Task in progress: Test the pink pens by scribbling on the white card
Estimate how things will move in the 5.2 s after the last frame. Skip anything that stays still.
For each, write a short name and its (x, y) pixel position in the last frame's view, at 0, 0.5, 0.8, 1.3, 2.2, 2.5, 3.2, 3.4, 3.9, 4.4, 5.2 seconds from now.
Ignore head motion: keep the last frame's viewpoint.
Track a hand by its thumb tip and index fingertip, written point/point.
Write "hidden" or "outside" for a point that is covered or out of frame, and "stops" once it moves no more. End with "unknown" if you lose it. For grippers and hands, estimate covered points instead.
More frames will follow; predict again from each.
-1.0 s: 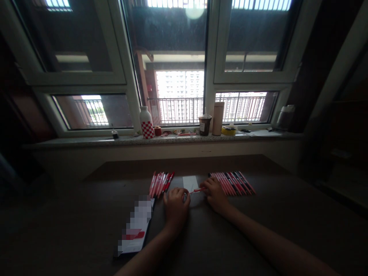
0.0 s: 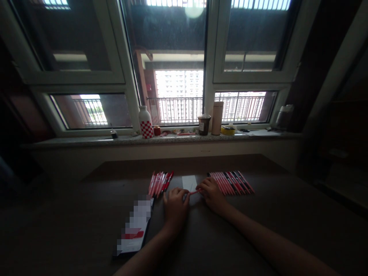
pink pen barrel: (195, 192) (194, 193) (194, 193) (194, 192) (200, 181) (200, 183) (202, 182) (201, 184) (198, 191) (198, 195) (197, 196)
right hand: (200, 190)/(196, 190) (200, 190)/(196, 190) (199, 191)/(195, 191) (200, 191)/(196, 191) (203, 185)/(200, 183) (203, 187)/(200, 185) (204, 185)/(202, 183) (202, 185)/(200, 184) (204, 190)/(199, 191) stops

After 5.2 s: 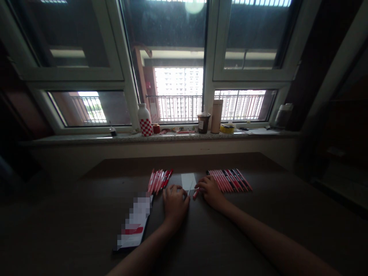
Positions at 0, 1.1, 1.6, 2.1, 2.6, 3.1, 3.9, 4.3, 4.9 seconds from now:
left hand: (188, 196)/(187, 197) (187, 191)/(188, 191) (187, 191)/(188, 191) (185, 194)/(184, 189) stops

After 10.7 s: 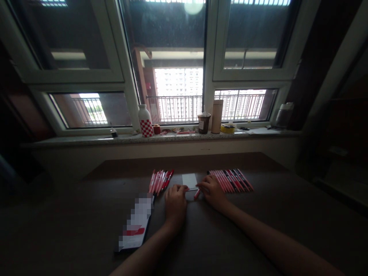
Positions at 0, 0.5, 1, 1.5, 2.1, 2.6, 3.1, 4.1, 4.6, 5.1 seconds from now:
pink pen barrel: (197, 195) (197, 195) (197, 195) (197, 195) (197, 195) (197, 195) (196, 195) (200, 182) (199, 183) (198, 184)
right hand: (200, 187)/(196, 187) (198, 188)/(195, 188) (197, 189)/(195, 190) (197, 190)/(196, 191) (197, 190)/(194, 187) (201, 191)/(196, 191) (199, 192)/(195, 193) (203, 186)/(197, 179) (203, 186)/(195, 181) (203, 187)/(194, 183)

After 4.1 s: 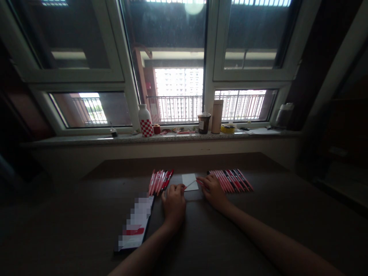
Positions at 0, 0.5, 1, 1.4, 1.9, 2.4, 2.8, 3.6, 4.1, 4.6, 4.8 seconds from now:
pink pen barrel: (200, 182) (199, 183) (198, 184) (196, 188) (194, 189) stops
right hand: (203, 186)/(196, 179) (202, 186)/(195, 181) (203, 188)/(194, 183) (201, 188)/(192, 185) stops

